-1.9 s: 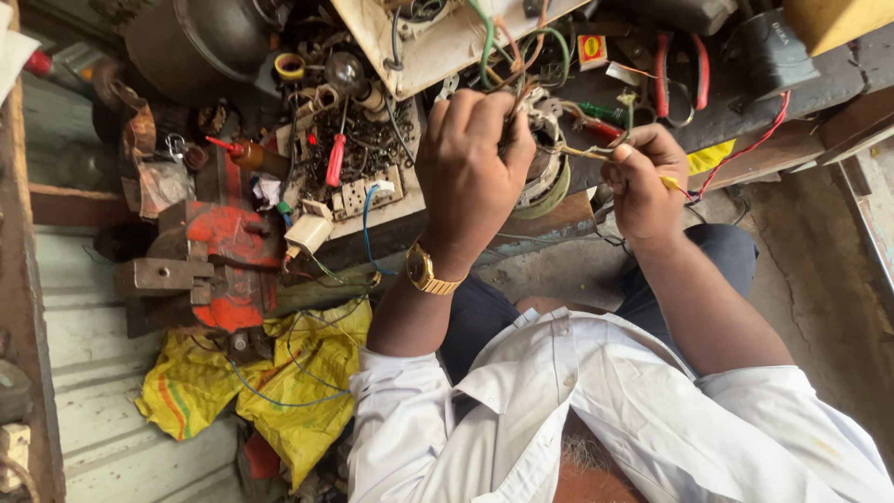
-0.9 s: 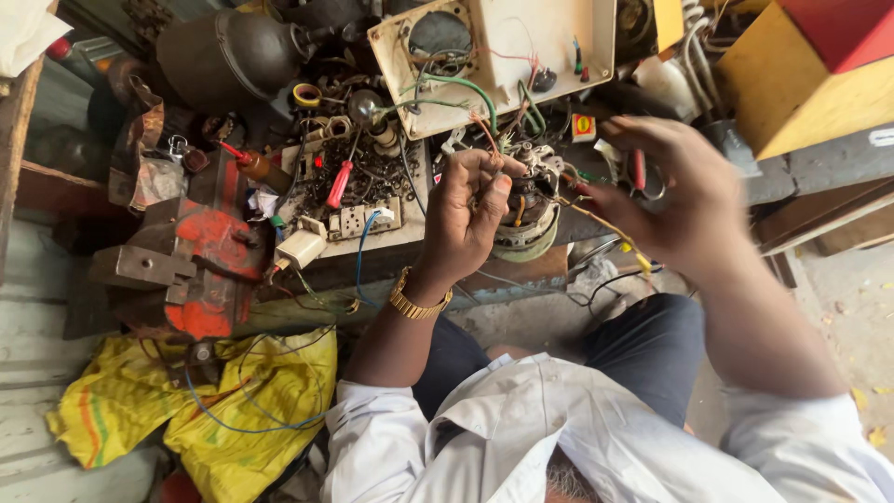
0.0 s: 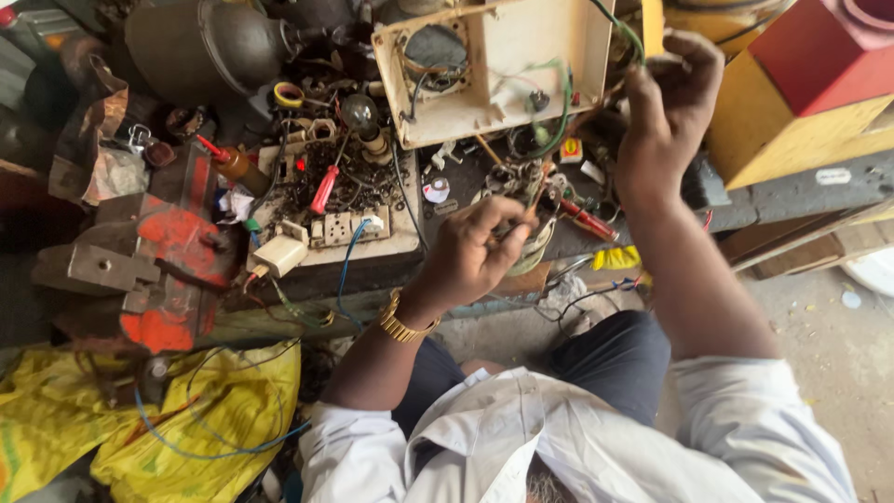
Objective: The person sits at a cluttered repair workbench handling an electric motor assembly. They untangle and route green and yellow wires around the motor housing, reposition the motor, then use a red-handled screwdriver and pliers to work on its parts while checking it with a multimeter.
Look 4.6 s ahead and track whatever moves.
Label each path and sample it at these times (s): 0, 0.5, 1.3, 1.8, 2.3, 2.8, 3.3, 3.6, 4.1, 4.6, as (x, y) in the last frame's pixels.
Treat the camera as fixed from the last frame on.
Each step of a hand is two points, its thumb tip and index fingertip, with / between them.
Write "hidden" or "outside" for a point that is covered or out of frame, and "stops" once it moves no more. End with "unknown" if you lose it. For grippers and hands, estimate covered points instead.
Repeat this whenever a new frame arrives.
left hand: (531, 225)/(527, 221) (480, 210)/(477, 207) (482, 206)/(474, 203) (486, 198)/(480, 190) (496, 205)/(488, 194) (497, 218)/(495, 203) (483, 233)/(484, 220) (476, 215)/(471, 201) (502, 250)/(495, 263) (524, 279)/(511, 280)
right hand: (638, 69)/(670, 46) (643, 82)/(649, 76) (532, 136)/(534, 122) (522, 165)/(513, 158) (527, 175)/(520, 171) (539, 163)/(527, 164) (544, 145)/(523, 122) (543, 160)/(537, 160) (566, 92)/(579, 62) (502, 252)/(505, 161)

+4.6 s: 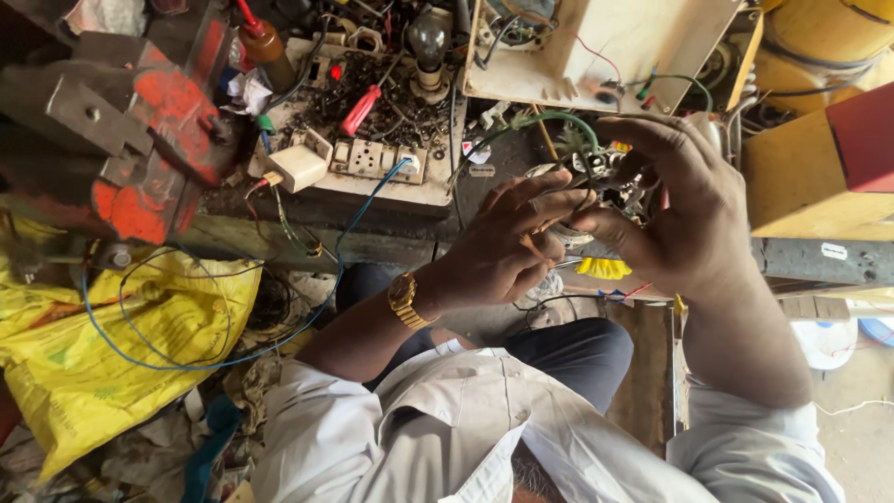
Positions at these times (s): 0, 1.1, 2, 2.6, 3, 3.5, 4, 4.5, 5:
left hand: (558, 255)/(551, 252) (495, 194)/(492, 192) (490, 253)/(484, 216) (460, 275)/(465, 260) (476, 273)/(471, 263) (483, 270)/(478, 250) (472, 271)/(476, 274) (435, 243)/(438, 230) (489, 319)/(495, 293)
right hand: (576, 220)/(624, 128) (674, 190)/(712, 154) (554, 320)/(567, 304) (549, 309)/(585, 288) (476, 340)/(491, 313) (489, 325)/(496, 310) (498, 334)/(498, 321) (497, 329)/(504, 320) (499, 320)/(502, 311)

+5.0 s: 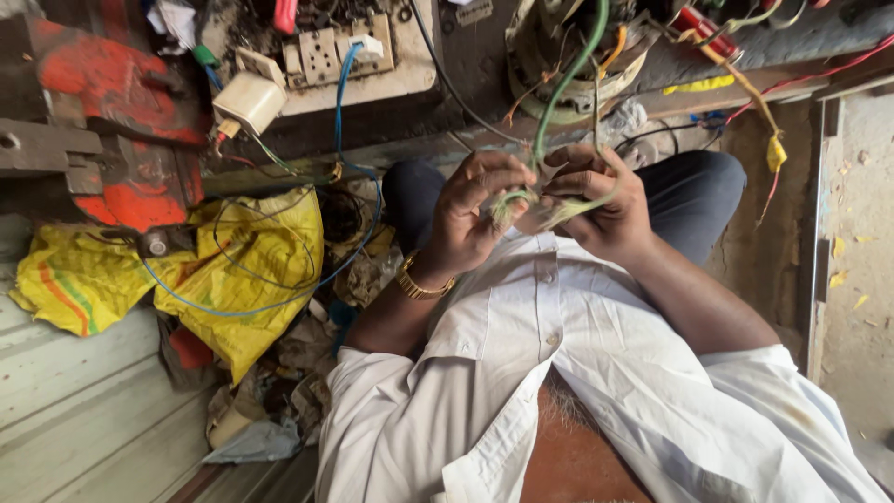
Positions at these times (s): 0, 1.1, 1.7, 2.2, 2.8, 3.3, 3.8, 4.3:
left hand: (531, 209)/(530, 176) (548, 176)/(559, 143) (539, 186)/(550, 147) (534, 204)/(552, 174) (531, 191)/(551, 163) (513, 154)/(499, 125) (438, 43)/(444, 50) outside
right hand: (550, 203)/(549, 193) (540, 258)/(542, 220) (538, 204)/(563, 181) (550, 213)/(563, 189) (564, 217)/(576, 207) (550, 242)/(564, 226) (541, 248)/(557, 220) (566, 227)/(573, 202)

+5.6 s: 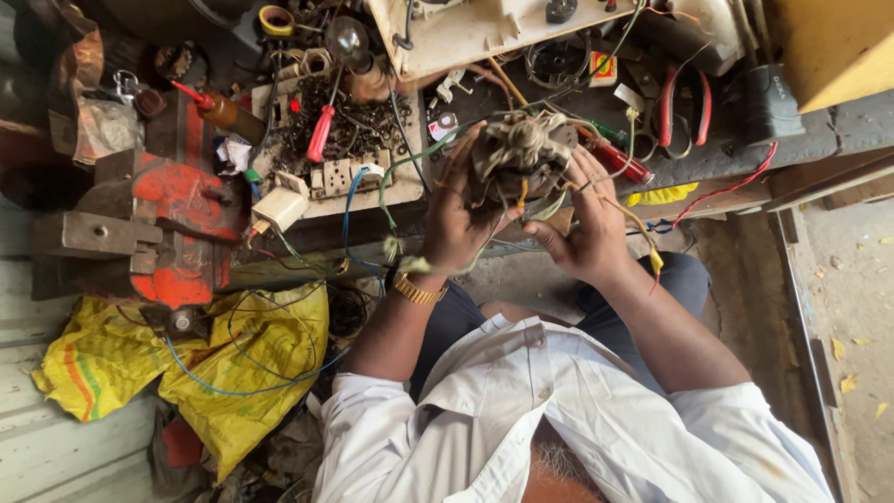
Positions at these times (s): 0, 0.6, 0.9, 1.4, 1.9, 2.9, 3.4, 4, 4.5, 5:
electric motor with attached coloured wires: (520, 156) (520, 145) (524, 146) (526, 144) (530, 143) (531, 134) (528, 133) (525, 106) (520, 99) (519, 95)
left hand: (524, 209)/(482, 134) (518, 190)/(481, 119) (517, 188)/(477, 117) (520, 188)/(479, 119) (521, 186)/(487, 119) (521, 179)/(493, 120) (537, 182)/(507, 87) (527, 138)/(514, 88) (525, 125)/(507, 82) (519, 123)/(515, 91)
right hand: (523, 229)/(567, 156) (539, 203)/(567, 135) (540, 202)/(561, 121) (538, 187)/(553, 128) (536, 186)/(556, 125) (537, 193)/(558, 119) (528, 189)/(553, 110) (518, 176)/(588, 90) (539, 170)/(558, 149) (542, 168)/(554, 165)

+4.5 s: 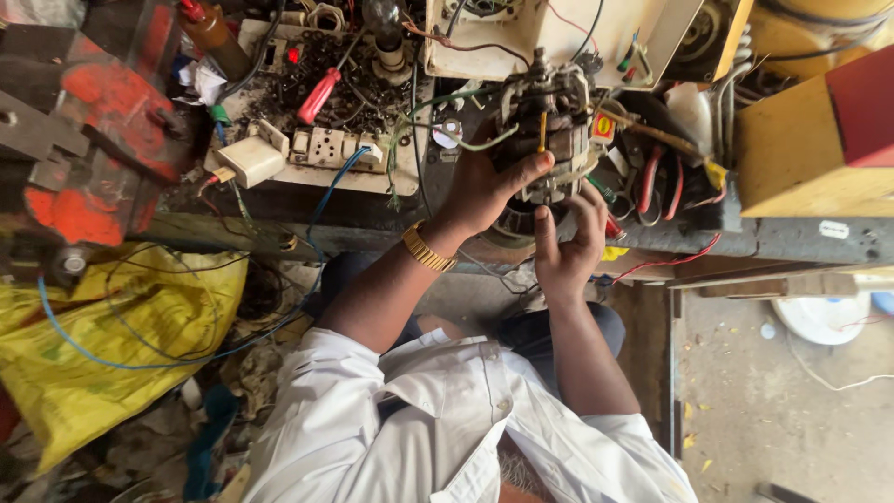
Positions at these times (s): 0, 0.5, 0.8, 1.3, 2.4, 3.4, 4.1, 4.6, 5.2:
electric motor with attached coloured wires: (545, 137) (546, 133) (547, 133) (550, 137) (550, 138) (549, 159) (544, 156) (541, 156) (541, 205)
left hand: (548, 162)/(536, 117) (545, 159)/(540, 128) (545, 161)/(543, 130) (547, 163)/(540, 114) (548, 169)/(536, 112) (541, 187)/(533, 136) (536, 187)/(522, 133) (533, 186)/(518, 131) (486, 205)/(540, 200)
right hand: (538, 207)/(561, 192) (542, 206)/(555, 206) (551, 204)/(551, 206) (534, 209)/(561, 204) (548, 206)/(551, 202) (519, 237)/(556, 220) (512, 257)/(536, 235) (513, 255)/(534, 234) (526, 280)/(624, 227)

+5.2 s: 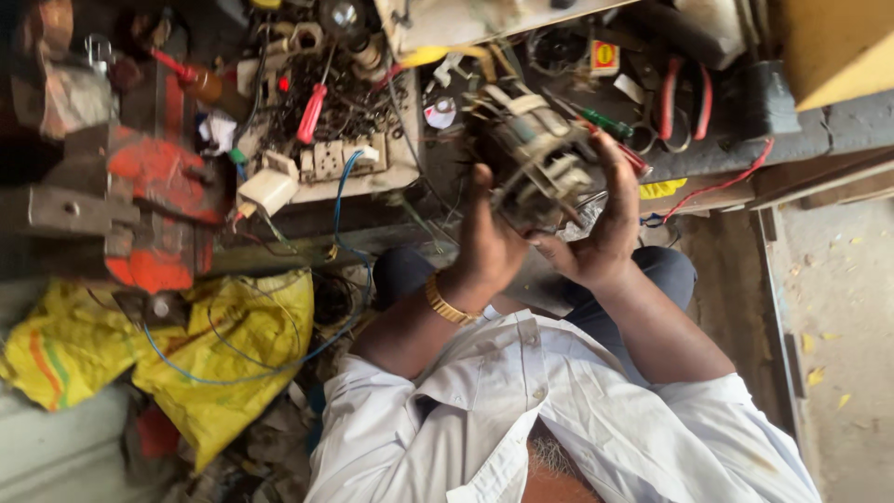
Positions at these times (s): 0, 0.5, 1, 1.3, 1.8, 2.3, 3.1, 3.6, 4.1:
electric motor with attached coloured wires: (534, 156) (678, 182) (724, 212) (752, 231) (547, 139) (527, 127) stops
left hand: (478, 171)/(540, 150) (640, 223)/(670, 186) (650, 445)/(723, 353) (517, 281)/(524, 269) (484, 170)/(482, 138) (502, 188)/(464, 107) (534, 209)/(497, 93) (537, 176)/(525, 82) (549, 172)/(505, 90)
right hand: (531, 239)/(620, 159) (633, 199)/(771, 188) unknown

